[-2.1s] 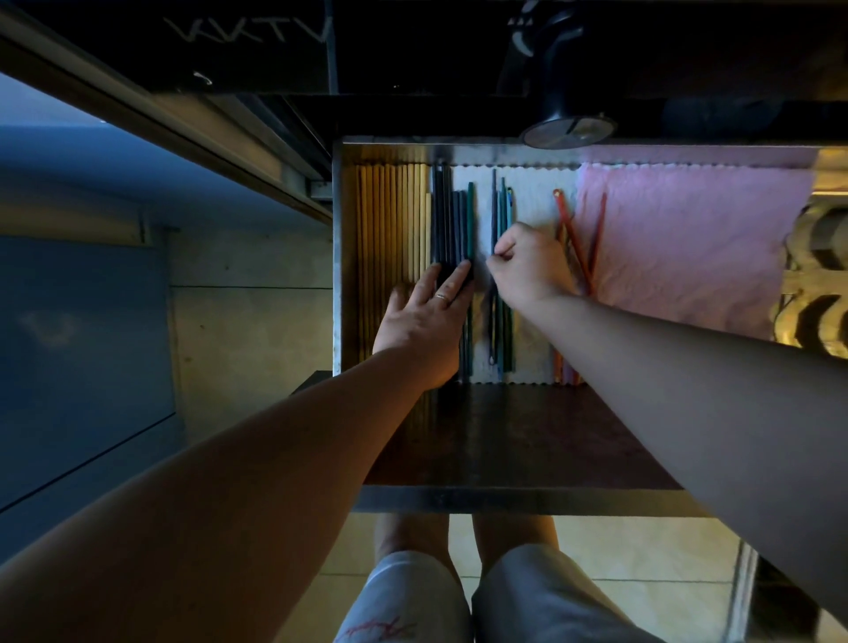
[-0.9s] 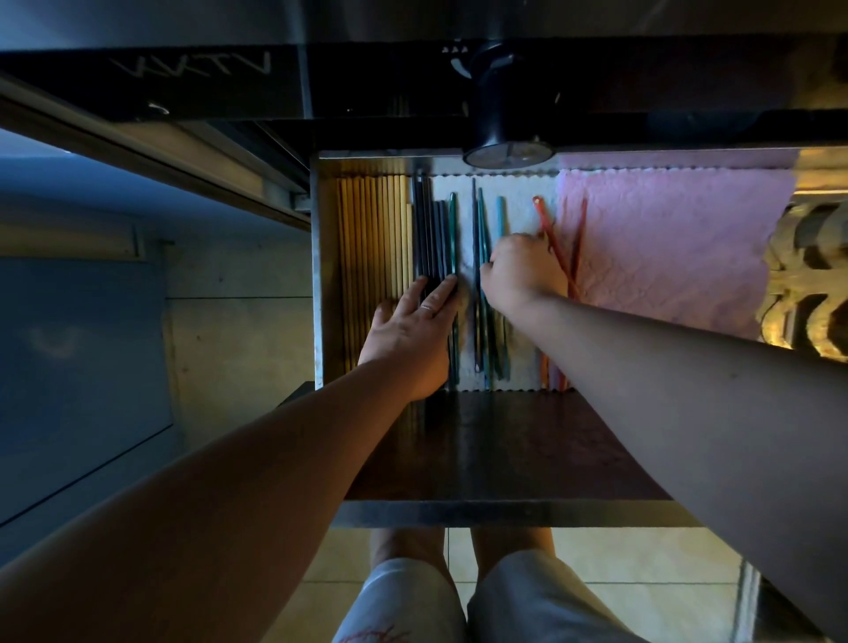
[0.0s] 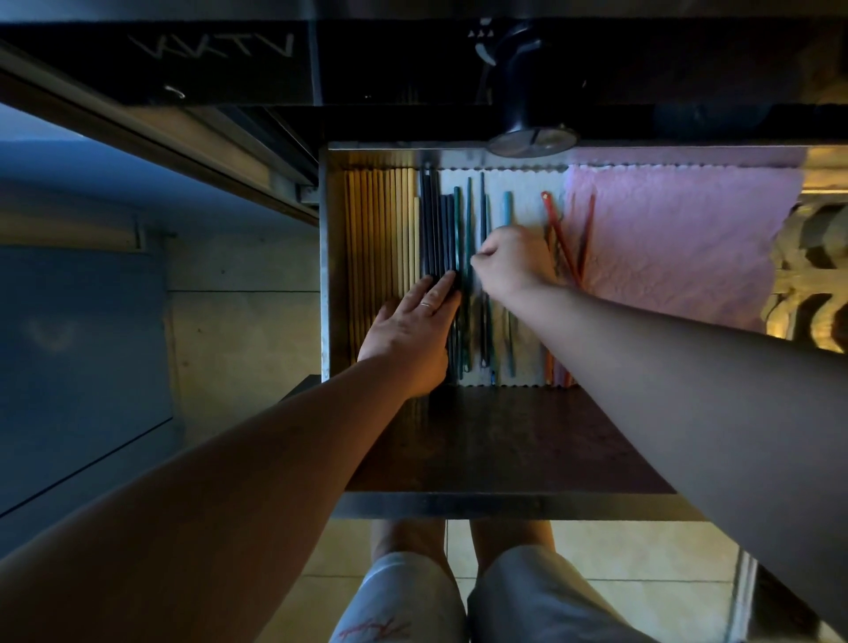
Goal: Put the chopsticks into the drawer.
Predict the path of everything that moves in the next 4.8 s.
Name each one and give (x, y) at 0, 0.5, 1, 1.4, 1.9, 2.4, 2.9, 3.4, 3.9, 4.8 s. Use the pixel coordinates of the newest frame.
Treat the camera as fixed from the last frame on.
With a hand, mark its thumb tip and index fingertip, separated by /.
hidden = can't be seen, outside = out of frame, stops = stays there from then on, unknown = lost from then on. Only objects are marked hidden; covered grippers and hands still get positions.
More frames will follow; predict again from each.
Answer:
light blue chopstick: (490, 290) (490, 290) (490, 290) (490, 290) (503, 266) (493, 264) (459, 283) stops
left hand: (435, 343)/(460, 279) (427, 328)/(479, 275) (440, 314)/(464, 251) (433, 320)/(455, 258) (448, 325)/(477, 261) (446, 323)/(475, 261) (422, 329)/(447, 259) (433, 315)/(457, 250) (426, 332)/(456, 269) (445, 322)/(452, 266)
right hand: (480, 254)/(479, 262) (497, 253)/(495, 251) (484, 268)/(493, 271) (494, 270)/(498, 267) (494, 255)/(506, 258) (493, 243)/(496, 246) (448, 263)/(463, 267) (491, 261)/(488, 263) (503, 250)/(509, 248) (563, 255)/(569, 249)

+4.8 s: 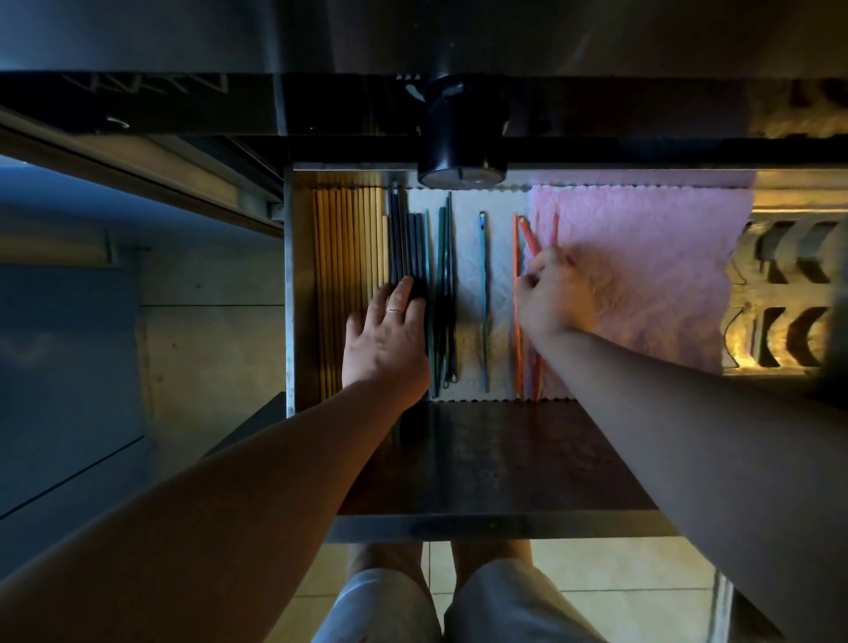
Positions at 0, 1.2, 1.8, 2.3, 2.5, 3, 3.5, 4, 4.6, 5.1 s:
dark navy chopstick: (452, 288) (433, 287) (407, 285) (407, 285) (407, 285) hidden hidden hidden hidden hidden
light blue chopstick: (431, 302) (431, 302) (433, 302) (433, 303) (439, 296) (489, 304) (445, 303) stops
light blue chopstick: (484, 301) (484, 301) (484, 301) (484, 301) (484, 301) (484, 301) (484, 301) (483, 301) (449, 303) (450, 304)
left hand: (413, 338)/(421, 283) (401, 352)/(432, 302) (397, 359)/(434, 300) (389, 364)/(430, 305) (393, 361)/(426, 304) (428, 337)/(465, 281) (415, 349)/(441, 286) (427, 352)/(456, 291) (436, 342)/(466, 283) (436, 354)/(463, 294)
right hand: (528, 272)/(535, 266) (436, 283)/(438, 295) (438, 273)/(436, 278) (426, 263)/(441, 262) (434, 257)/(444, 263) (484, 261)/(486, 262) (475, 264)/(468, 266) (475, 291)/(488, 290) (513, 282)/(518, 273) (539, 278)/(552, 263)

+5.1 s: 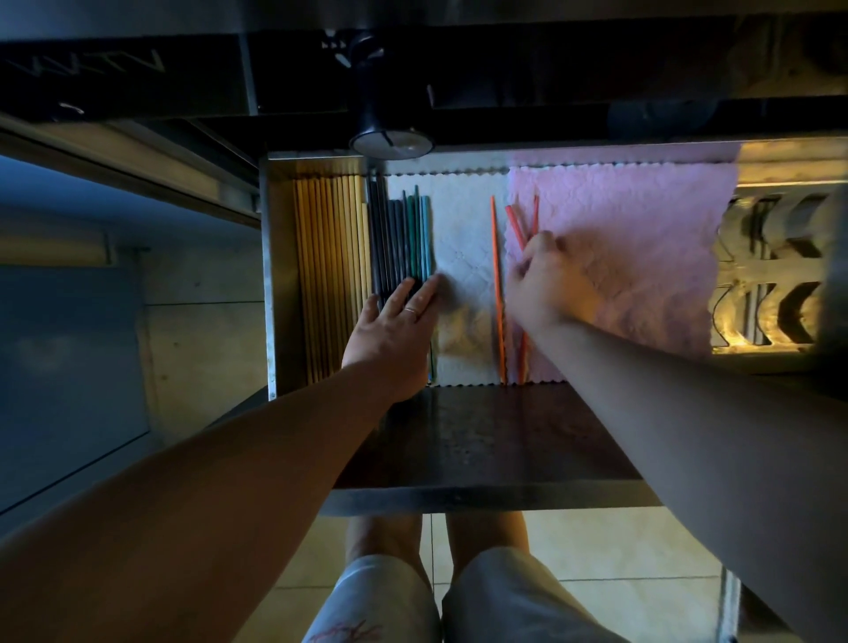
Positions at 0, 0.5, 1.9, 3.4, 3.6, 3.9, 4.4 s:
pair of red chopsticks: (533, 285) (532, 285) (447, 291) (438, 289) stops
orange chopstick: (498, 290) (498, 290) (498, 290) (499, 289) (483, 289) (451, 294) (452, 288)
left hand: (418, 339)/(444, 279) (430, 335)/(449, 284) (421, 313)/(437, 263) unknown
right hand: (519, 260)/(533, 245) (521, 281)/(533, 284) (466, 298)/(459, 296) (503, 259)/(517, 246) (479, 270)/(485, 262) (447, 276)/(453, 287) (443, 298)/(447, 305)

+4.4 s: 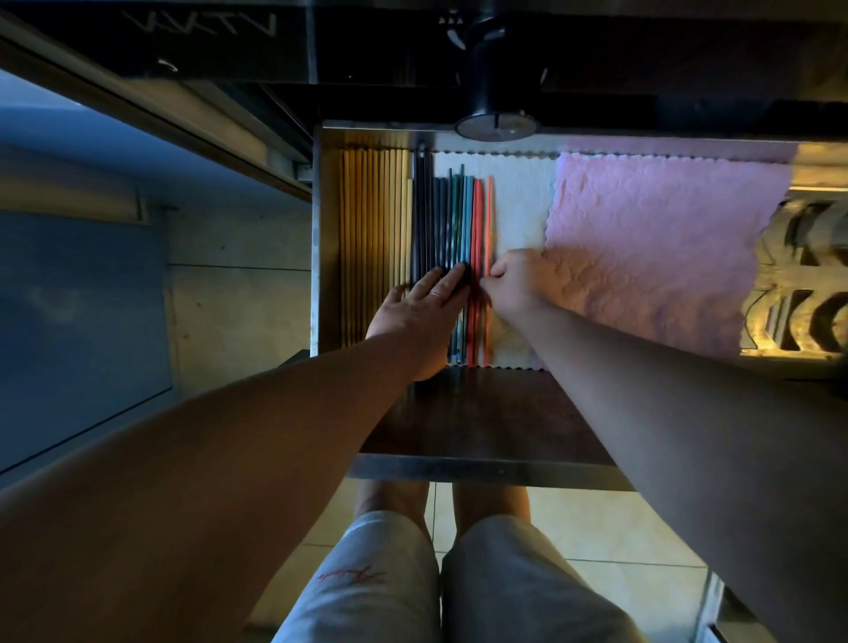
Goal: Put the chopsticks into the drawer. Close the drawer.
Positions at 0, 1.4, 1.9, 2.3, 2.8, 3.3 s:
stainless steel drawer: (580, 316) (580, 316) (680, 299) (681, 272) (698, 186) (679, 152)
left hand: (435, 327)/(473, 269) (534, 459)/(528, 435) (581, 522)/(606, 517) (582, 488)/(597, 462) (626, 309)/(597, 265) (657, 182)/(627, 126)
right hand: (479, 280)/(483, 287) (674, 457)/(655, 442) (804, 549)/(779, 545) (839, 522)/(776, 455) outside/(817, 284) outside

